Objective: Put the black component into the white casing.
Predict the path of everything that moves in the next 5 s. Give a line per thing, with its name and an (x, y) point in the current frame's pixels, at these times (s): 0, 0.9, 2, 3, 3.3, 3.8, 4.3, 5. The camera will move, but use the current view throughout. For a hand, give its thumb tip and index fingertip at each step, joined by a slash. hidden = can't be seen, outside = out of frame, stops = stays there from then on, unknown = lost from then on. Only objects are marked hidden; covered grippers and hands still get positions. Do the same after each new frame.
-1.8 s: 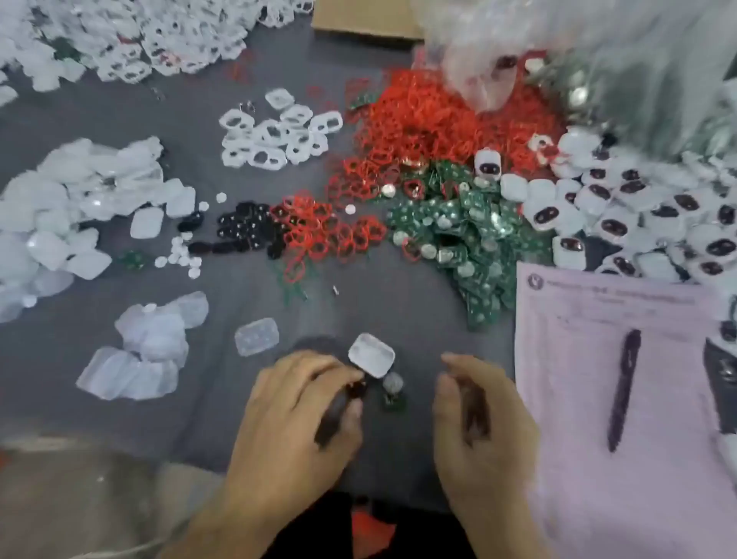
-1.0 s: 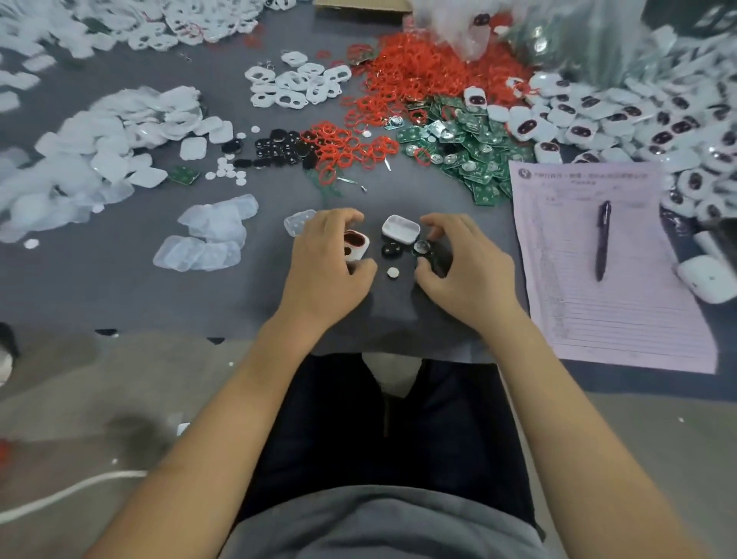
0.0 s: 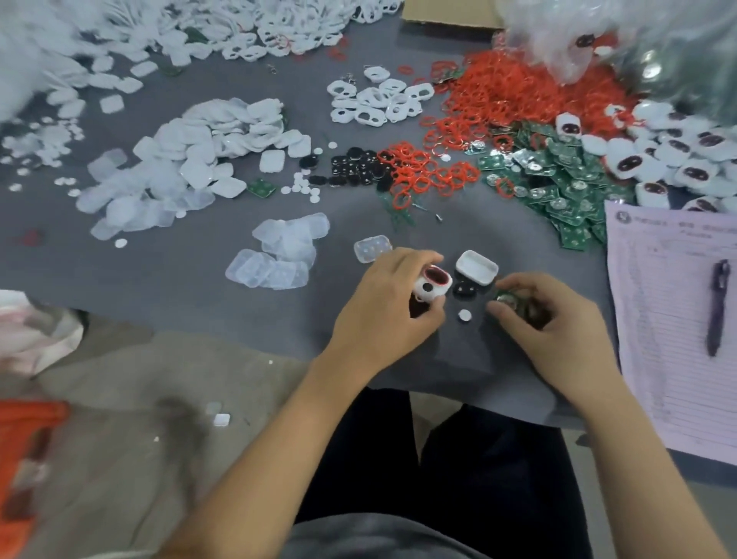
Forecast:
white casing with oval opening: (432, 284) (436, 285) (431, 253) (423, 248) (424, 245) (457, 234) (472, 238) (485, 252)
black oval component: (464, 289) (464, 289) (463, 289) (464, 261) (462, 255) (499, 241) (485, 243) (490, 241)
green circuit board with coin battery: (510, 303) (530, 289) stops
white back cover: (477, 267) (477, 267) (477, 267) (495, 243) (495, 230) (504, 233) stops
left hand: (433, 302)/(435, 263) (451, 296)/(443, 254) (426, 244)/(433, 235) (427, 253)/(427, 236) (422, 251)/(426, 231) (452, 238)/(453, 230) (465, 252)/(468, 230) (474, 252)/(482, 236)
right hand: (492, 310)/(499, 292) (521, 291)/(515, 276) (493, 302)/(483, 287) (469, 276)/(481, 252) (463, 256)/(471, 254) (518, 239)/(515, 214) (495, 249)/(499, 242) (507, 240)/(511, 234)

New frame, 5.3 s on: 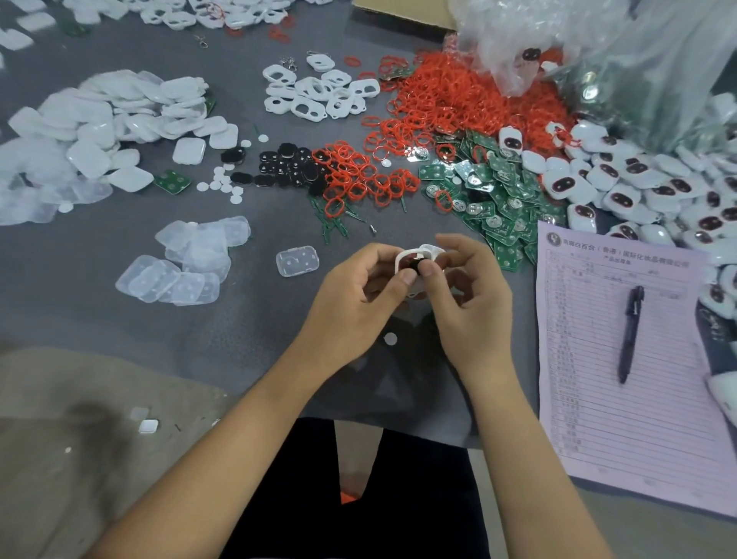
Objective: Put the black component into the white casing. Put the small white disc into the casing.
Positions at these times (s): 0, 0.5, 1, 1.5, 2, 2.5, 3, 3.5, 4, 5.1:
white casing with oval opening: (412, 271) (413, 274) (412, 276) (414, 275) (368, 245) (417, 294) (421, 287) (426, 287) (425, 289) (426, 295)
black oval component: (417, 264) (409, 265) (411, 267) (412, 266) (357, 238) (415, 285) (455, 282) (429, 279) (424, 285) (423, 288)
left hand: (405, 273)/(409, 261) (405, 272)/(414, 258) (410, 279)/(416, 264) (406, 269)/(418, 261) (362, 243)/(369, 229) (407, 294)/(434, 269) (421, 280)/(418, 270) (411, 293)/(425, 268) (413, 291)/(427, 276) (421, 300)/(432, 282)
right hand: (430, 263)/(437, 247) (430, 262)/(423, 254) (427, 264)/(421, 257) (428, 266)/(425, 257) (390, 350)/(397, 332) (437, 286)/(431, 270) (472, 284)/(461, 269) (444, 282)/(443, 272) (438, 285)/(448, 277) (438, 287)/(443, 292)

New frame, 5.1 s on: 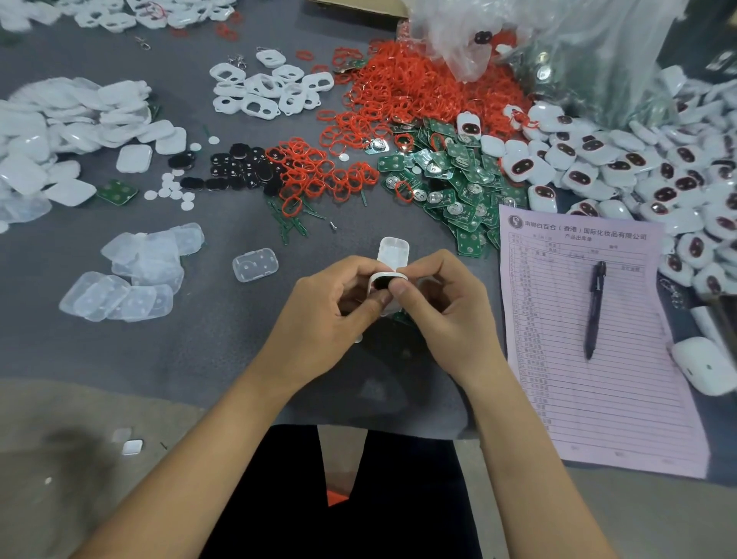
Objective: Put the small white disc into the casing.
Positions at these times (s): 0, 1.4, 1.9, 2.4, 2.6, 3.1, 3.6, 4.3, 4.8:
white casing with oval opening: (387, 289) (332, 246) (356, 256) (374, 271) (376, 272) (385, 276) (388, 281) (385, 282) (352, 263)
black oval component: (383, 282) (320, 239) (344, 255) (362, 266) (366, 268) (375, 277) (378, 281) (374, 280) (342, 260)
small white disc: (358, 339) hidden (395, 282) (408, 271) (397, 279) (392, 276) hidden hidden (363, 262)
left hand: (383, 294)/(393, 276) (323, 242)/(329, 236) (353, 258)/(362, 249) (372, 269)/(381, 265) (374, 270)/(381, 267) (386, 281)/(395, 270) (387, 286)/(397, 275) (388, 284)/(398, 275) (352, 262)/(361, 262)
right hand: (398, 280)/(402, 284) (361, 333)/(361, 334) (400, 282)/(399, 284) (415, 277)/(415, 270) (403, 282)/(406, 280) (401, 279)/(403, 279) (404, 280)/(416, 269) (403, 283)/(400, 272) (406, 315)/(409, 298)

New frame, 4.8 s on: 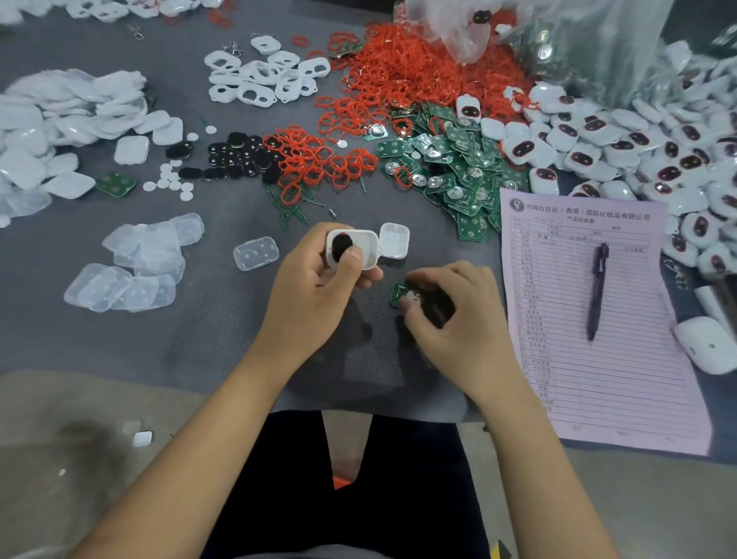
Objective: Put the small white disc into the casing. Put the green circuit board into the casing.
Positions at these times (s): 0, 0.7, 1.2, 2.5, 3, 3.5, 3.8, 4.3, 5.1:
white casing with oval opening: (352, 249) (348, 242) (215, 250) (381, 238) (381, 239) (378, 241) (372, 246) (382, 249) (397, 257)
black oval component: (342, 247) (338, 242) (205, 256) (368, 240) (369, 242) (368, 244) (362, 249) (371, 253) (388, 257)
small white disc: (363, 248) (357, 242) (225, 245) (388, 234) (388, 236) (387, 238) (388, 241) (391, 247) hidden
translucent rectangular insert: (256, 252) (256, 252) (256, 252) (445, 224) (448, 239) (423, 233) (429, 233) (424, 237) (398, 256)
left hand: (352, 248)/(361, 248) (336, 237)/(360, 237) (194, 250)/(226, 243) (350, 236)/(386, 230) (353, 237)/(390, 232) (359, 238)/(386, 234) (382, 248)/(384, 243) (358, 247)/(389, 241) (373, 258)/(406, 245)
right hand: (408, 301)/(410, 284) (399, 299)/(396, 283) (299, 254)/(298, 232) (466, 231)/(462, 225) (467, 234)/(462, 210) (438, 236)/(437, 221) (442, 233)/(436, 231) (438, 240)/(436, 227) (413, 247)/(409, 242)

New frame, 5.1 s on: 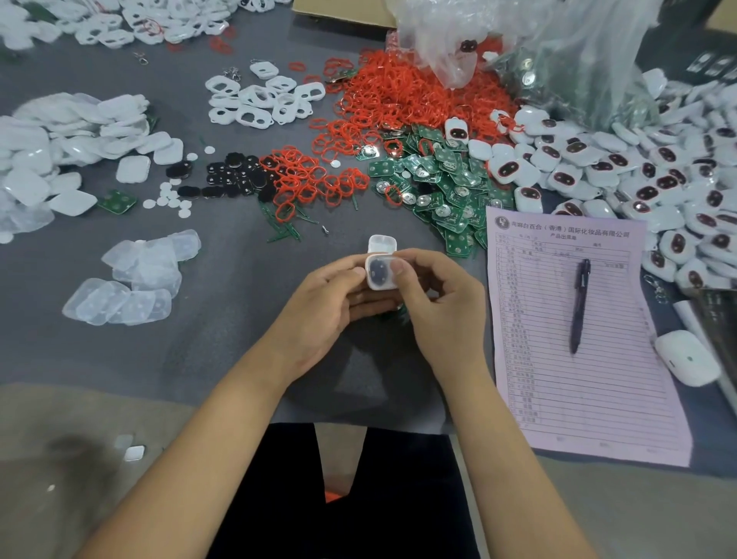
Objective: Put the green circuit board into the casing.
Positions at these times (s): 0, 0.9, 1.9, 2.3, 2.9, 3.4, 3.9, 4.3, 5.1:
white casing with oval opening: (386, 272) (381, 272) (349, 270) (350, 269) (361, 267) (369, 268) (378, 267) stops
black oval component: (378, 272) (374, 272) (339, 273) (338, 269) (352, 271) (360, 271) (369, 270) (369, 269) hidden
green circuit board with coin battery: (403, 313) (403, 313) (403, 313) (386, 306) (444, 245) (421, 248) (404, 247) (392, 258) (384, 265)
translucent rectangular insert: (386, 272) (380, 272) (349, 271) (349, 269) (361, 266) (369, 267) (377, 266) (375, 268) hidden
left hand: (363, 274)/(394, 261) (378, 284)/(397, 264) (364, 262)/(363, 261) (354, 254)/(365, 259) (339, 257)/(370, 250) (342, 259)/(377, 249) (351, 261)/(373, 255) (354, 269)/(380, 248) (358, 268)/(383, 249)
right hand: (401, 263)/(397, 258) (389, 272)/(388, 266) (432, 265)/(419, 258) (383, 318)/(397, 291) (441, 247)/(420, 232) (426, 252)/(426, 235) (412, 258)/(408, 242) (404, 262)/(410, 237) (397, 266)/(396, 247)

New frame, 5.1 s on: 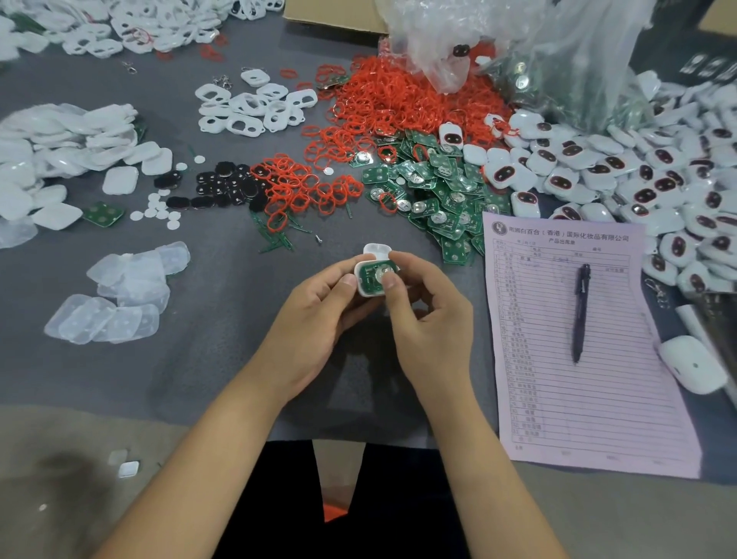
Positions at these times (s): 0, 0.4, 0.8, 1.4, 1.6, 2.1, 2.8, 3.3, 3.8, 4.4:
white casing with oval opening: (377, 279) (377, 278) (379, 279) (386, 284) (387, 287) (383, 289) (383, 289) (383, 289) (385, 290) (386, 296)
green circuit board with coin battery: (378, 277) (377, 277) (379, 279) (384, 286) (385, 287) (383, 290) (383, 286) (382, 290) (384, 291) (385, 296)
left hand: (352, 279)/(378, 258) (352, 279)/(378, 258) (352, 280)/(378, 260) (359, 282)/(386, 264) (371, 291)/(386, 265) (366, 291)/(387, 275) (368, 295)/(388, 270) (367, 298)/(383, 265) (368, 296)/(383, 261) (363, 285)/(382, 281)
right hand: (392, 276)/(391, 256) (388, 278)/(392, 255) (410, 268)/(403, 252) (400, 282)/(395, 273) (402, 284)/(394, 272) (401, 286)/(385, 271) (405, 285)/(388, 268) (396, 289)/(387, 271) (395, 289)/(389, 275) (397, 288)/(394, 281)

